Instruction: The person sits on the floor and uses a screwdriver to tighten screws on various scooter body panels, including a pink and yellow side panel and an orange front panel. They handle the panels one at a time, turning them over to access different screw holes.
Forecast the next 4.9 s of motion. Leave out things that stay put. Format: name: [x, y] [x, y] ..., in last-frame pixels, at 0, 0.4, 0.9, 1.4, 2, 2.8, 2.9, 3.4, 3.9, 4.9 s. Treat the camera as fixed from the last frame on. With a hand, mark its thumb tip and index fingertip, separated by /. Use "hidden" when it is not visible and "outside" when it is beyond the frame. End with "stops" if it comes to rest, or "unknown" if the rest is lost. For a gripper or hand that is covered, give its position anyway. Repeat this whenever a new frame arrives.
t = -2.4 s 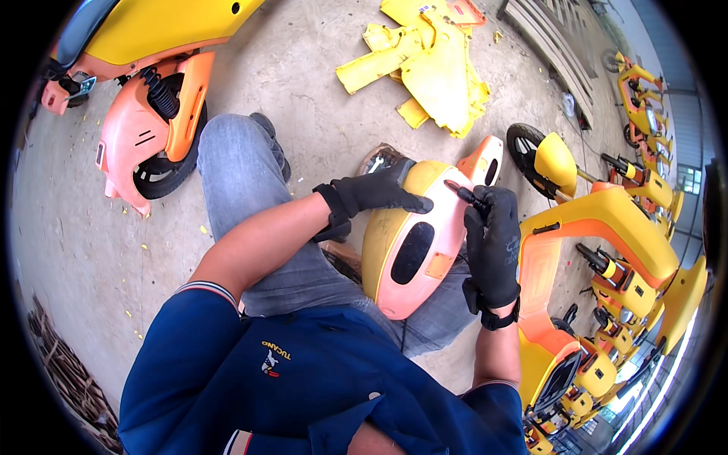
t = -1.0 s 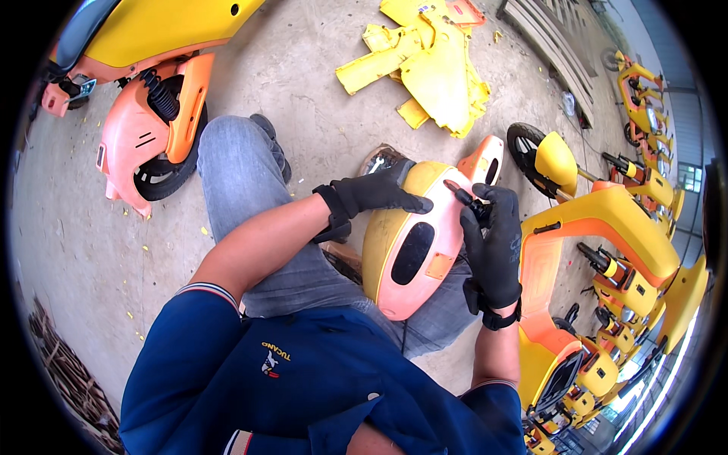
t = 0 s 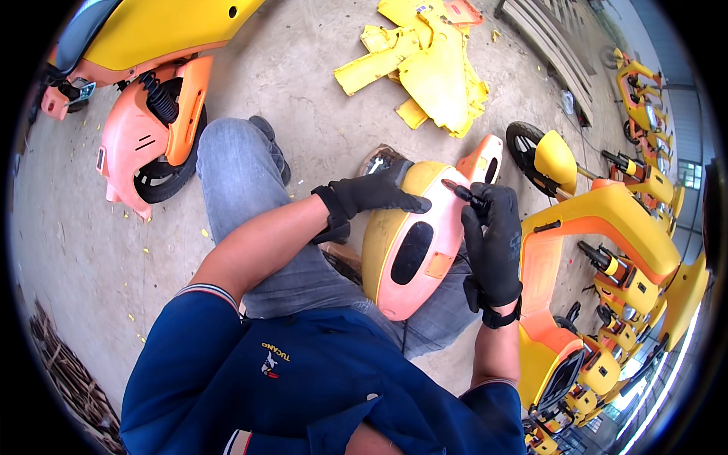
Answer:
pink and yellow scooter panel: [415, 240] [415, 239] [415, 239] [414, 239] [414, 240] [417, 177] [418, 172] [413, 179] [409, 191] [462, 161]
right hand: [472, 204]/[477, 189] [470, 204]/[479, 191] [469, 206]/[476, 193] [469, 203]/[476, 189] [469, 198]/[475, 196] [480, 212]/[469, 201] [467, 214]/[465, 197] [458, 198]/[440, 182] [467, 197]/[446, 187] [503, 199]/[482, 177]

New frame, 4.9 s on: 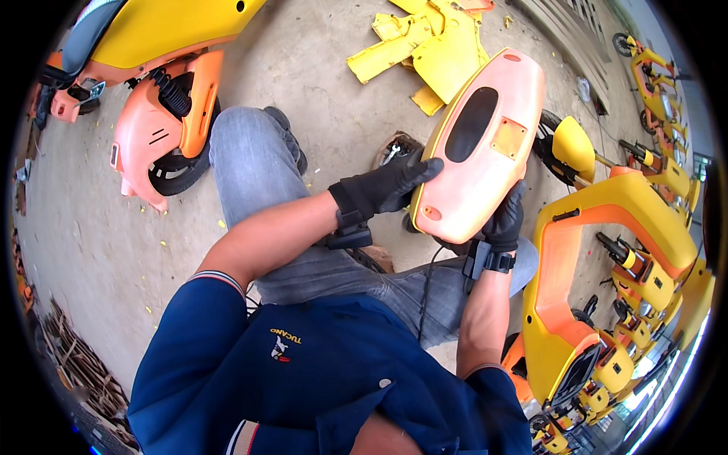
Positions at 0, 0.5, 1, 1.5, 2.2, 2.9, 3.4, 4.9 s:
pink and yellow scooter panel: [479, 146] [481, 144] [467, 110] [399, 58] hidden hidden hidden hidden
black screwdriver: hidden hidden [506, 164] [449, 154] hidden hidden hidden hidden
left hand: [439, 162]/[457, 156] [435, 150]/[455, 142] [403, 109]/[436, 124] [343, 12]/[392, 25] unknown
right hand: [521, 184]/[500, 162] [514, 189]/[496, 165] [529, 162]/[512, 148] [449, 153]/[448, 144] [392, 198]/[393, 193] [393, 189]/[390, 191] [392, 195]/[393, 196] [394, 185]/[394, 188]

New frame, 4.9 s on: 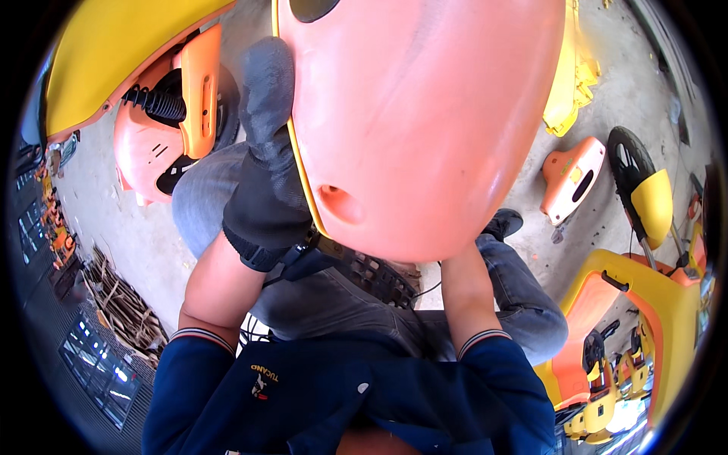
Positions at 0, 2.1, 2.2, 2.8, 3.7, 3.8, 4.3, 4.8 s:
pink and yellow scooter panel: hidden [538, 163] [537, 163] [549, 171] [543, 158] [542, 157] [543, 153] [543, 147]
black screwdriver: hidden hidden hidden [525, 342] [533, 307] [531, 300] [451, 260] [441, 266]
right hand: [443, 173]/[443, 176] [485, 296]/[471, 285] [484, 295]/[470, 284] [539, 323]/[542, 297] [560, 282]/[559, 256] [557, 274]/[554, 249] [460, 248]/[456, 240] [451, 255]/[431, 253]

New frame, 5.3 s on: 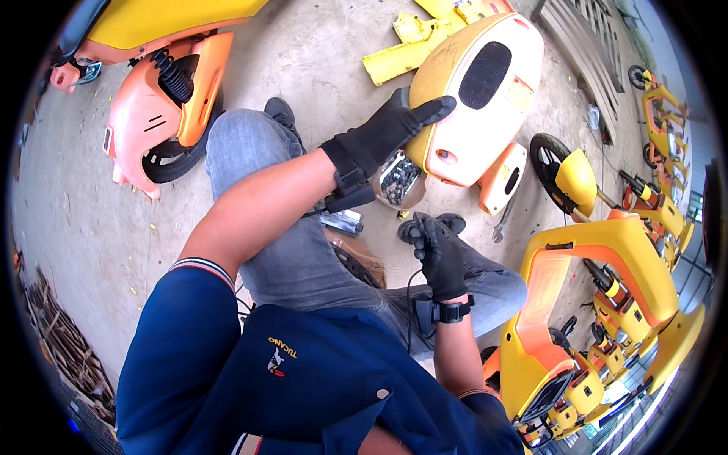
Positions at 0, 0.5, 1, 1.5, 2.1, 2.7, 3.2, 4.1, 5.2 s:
pink and yellow scooter panel: [475, 98] [474, 99] [475, 100] [476, 104] [477, 105] [477, 109] [477, 112] [476, 120] [476, 119]
black screwdriver: [422, 232] [445, 229] [469, 235] [482, 189] [471, 181] [466, 186] [465, 187] [462, 194] [467, 196]
left hand: [452, 104]/[447, 88] [451, 105]/[448, 92] [453, 107]/[451, 91] [455, 110]/[450, 89] [458, 113]/[450, 90] [458, 120]/[452, 95] [460, 121]/[450, 95] [459, 130]/[456, 110] [459, 126]/[458, 109]
right hand: [424, 227]/[416, 227] [441, 229]/[438, 223] [474, 220]/[464, 221] [499, 198]/[496, 184] [478, 190]/[482, 176] [474, 196]/[478, 181] [472, 196]/[476, 178] [472, 194]/[467, 188] [477, 217]/[491, 193]

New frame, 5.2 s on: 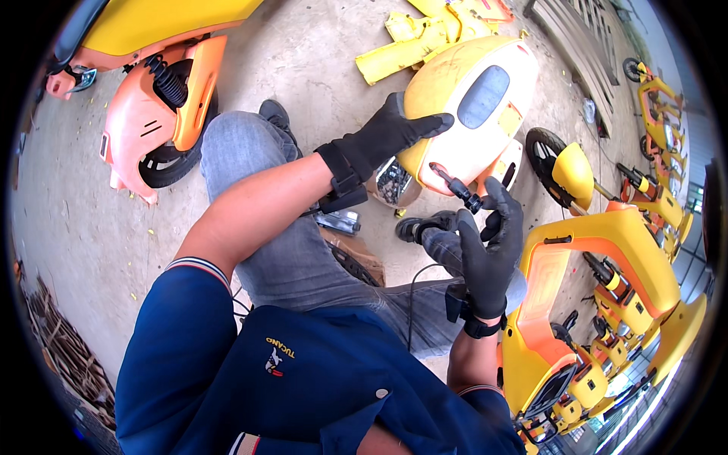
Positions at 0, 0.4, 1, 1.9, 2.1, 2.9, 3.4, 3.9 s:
right hand: [473, 212]/[486, 187] [468, 208]/[474, 191] stops

